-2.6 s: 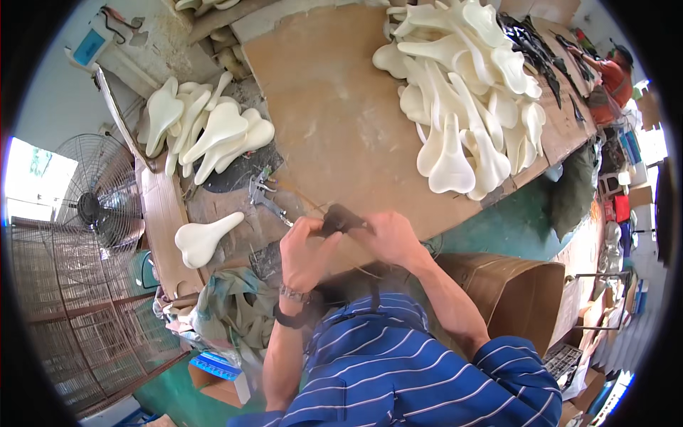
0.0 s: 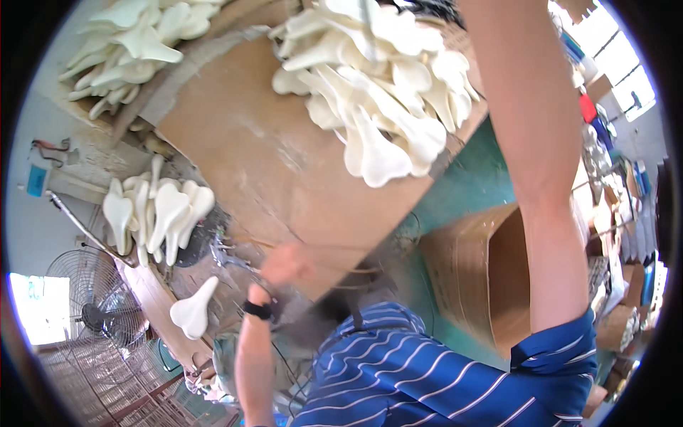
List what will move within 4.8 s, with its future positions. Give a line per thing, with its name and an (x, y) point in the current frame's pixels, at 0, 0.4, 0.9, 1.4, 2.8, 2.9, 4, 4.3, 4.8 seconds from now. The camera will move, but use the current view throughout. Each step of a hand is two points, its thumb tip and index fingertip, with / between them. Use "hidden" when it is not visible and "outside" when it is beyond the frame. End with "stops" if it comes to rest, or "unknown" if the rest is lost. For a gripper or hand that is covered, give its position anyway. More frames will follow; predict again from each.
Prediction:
left hand: (304, 252)/(306, 248) (231, 265)/(196, 235) (237, 279)/(229, 265) (251, 292)/(247, 280) (253, 312)/(238, 306) (253, 316)/(238, 310) (251, 324)/(234, 310) (251, 311)/(238, 305) (295, 320)/(284, 317)

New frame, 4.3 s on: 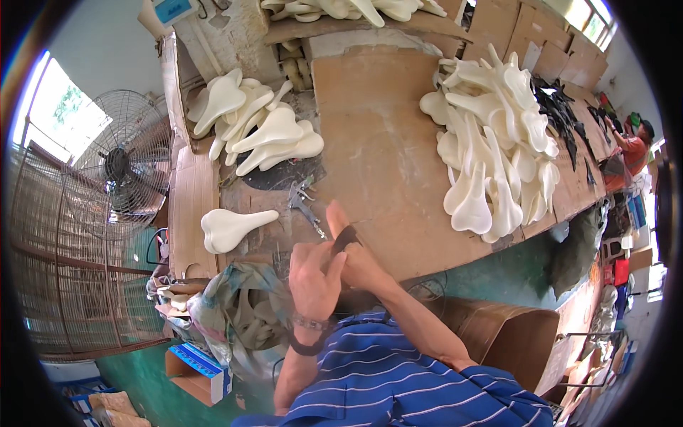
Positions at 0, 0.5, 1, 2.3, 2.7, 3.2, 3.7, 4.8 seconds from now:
left hand: (340, 257)/(330, 244) (367, 288)/(360, 280) (368, 262)/(342, 232) (371, 301)/(368, 288) (373, 311)/(372, 300) (491, 326)/(499, 319) (368, 158)/(358, 170) (358, 289)/(365, 259)
right hand: (325, 254)/(331, 210) (311, 246)/(323, 209) (336, 192)/(326, 187) (443, 271)/(448, 275) (426, 327)/(429, 332) (572, 148)/(548, 139) unknown

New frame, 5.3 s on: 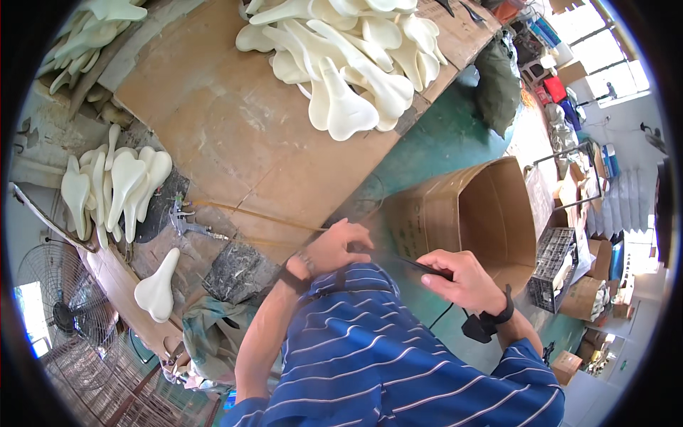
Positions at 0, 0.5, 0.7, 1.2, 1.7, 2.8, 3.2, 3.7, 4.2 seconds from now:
left hand: (365, 266)/(368, 248) (395, 276)/(395, 258) (377, 280)/(372, 263) (358, 280)/(363, 266) (345, 288)/(343, 286) (345, 279)/(344, 278) (346, 280)/(349, 275) (293, 227)/(292, 227) (325, 278)/(338, 269)
right hand: (426, 283)/(420, 266) (398, 278)/(391, 254) (417, 286)/(414, 278) (423, 293)/(420, 288) (415, 307)/(415, 305) (386, 312)/(399, 312) (387, 310)/(399, 309) (410, 300)/(415, 296) (414, 311)/(420, 320)

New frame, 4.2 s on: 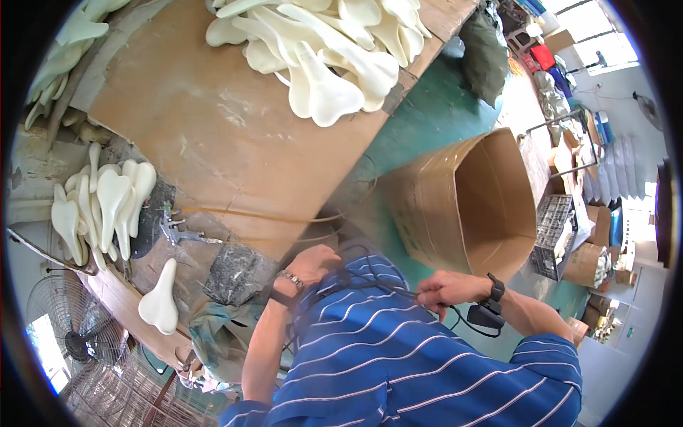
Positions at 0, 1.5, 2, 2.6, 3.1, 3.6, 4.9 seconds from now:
left hand: (326, 271)/(338, 260) (349, 259)/(348, 240) (275, 172)/(278, 172) (348, 236)/(352, 230) (289, 268)/(283, 262) (310, 276)/(305, 275) (184, 317)/(158, 327)
right hand: (419, 300)/(426, 309) (342, 92)/(335, 89) (318, 62)/(315, 56) (320, 205)/(302, 207) (382, 168)/(373, 166) (362, 182)/(367, 180) (258, 230)/(266, 224)

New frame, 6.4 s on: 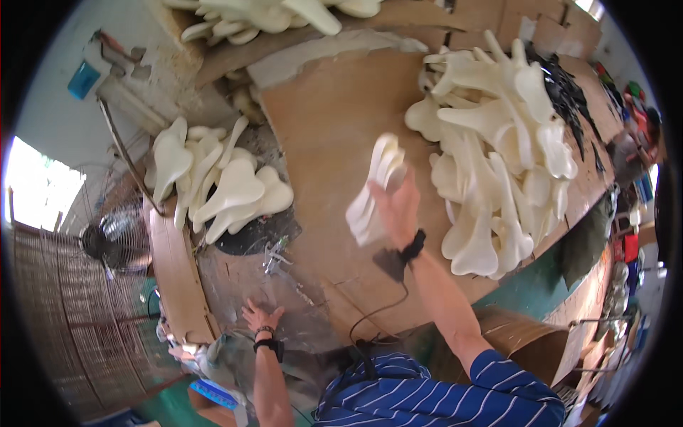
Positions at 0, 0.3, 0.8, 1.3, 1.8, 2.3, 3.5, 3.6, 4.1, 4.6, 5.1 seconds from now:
stack of white foam saddle pads: (377, 192) (340, 124) (331, 122) (337, 126) stops
bunch of white foam saddle pads: hidden hidden hidden hidden hidden hidden (313, 353) (315, 352) (300, 344) (290, 351) (281, 346)
left hand: (287, 313)/(248, 299) (303, 317)/(254, 308) (308, 316)/(257, 309) (295, 325)/(271, 305) (292, 368)/(296, 354) (297, 370)/(294, 369) (291, 376)/(292, 376) (286, 372)/(287, 372) (304, 348)/(300, 345) (274, 357)/(264, 354) (293, 371)/(288, 370)
right hand: (370, 183)/(391, 164) (333, 112)/(354, 94) (331, 127)/(356, 104) (264, 248)/(273, 219) (250, 342)/(249, 337) (295, 373)/(291, 371) (318, 353)/(318, 343) (320, 354)/(322, 342) (315, 359)/(315, 350) (288, 353)/(293, 341) (282, 360)/(285, 347)

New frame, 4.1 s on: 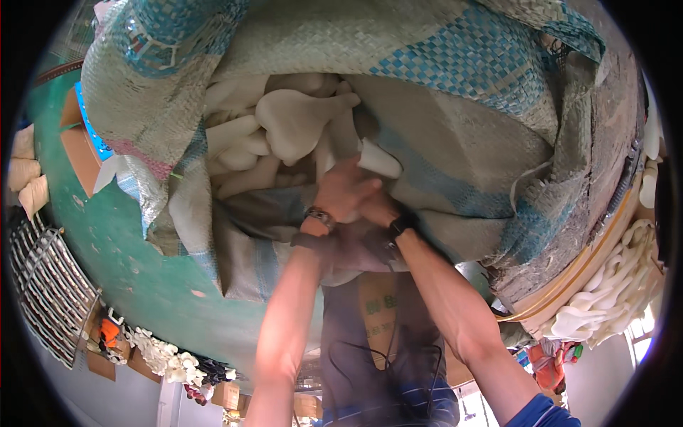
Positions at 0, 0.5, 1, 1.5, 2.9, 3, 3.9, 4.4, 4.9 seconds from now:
bunch of white foam saddle pads: (337, 147) (355, 165) (335, 129) (324, 166) (336, 192) (332, 181) (356, 385) hidden (584, 303)
bunch of white foam saddle pads: hidden hidden hidden hidden (311, 139) (314, 136) outside hidden (618, 318)
left hand: (363, 174)/(354, 158) (266, 120)/(252, 100) (283, 182)/(271, 169) (301, 209)/(294, 185) (293, 150)/(297, 130) (294, 154)/(297, 133) outside unknown
right hand: (342, 198)/(348, 180) (360, 171)/(378, 152) (310, 160)/(336, 137) (325, 136)/(349, 124) (337, 172)/(351, 161) (330, 164)/(346, 152) outside/(379, 367) unknown

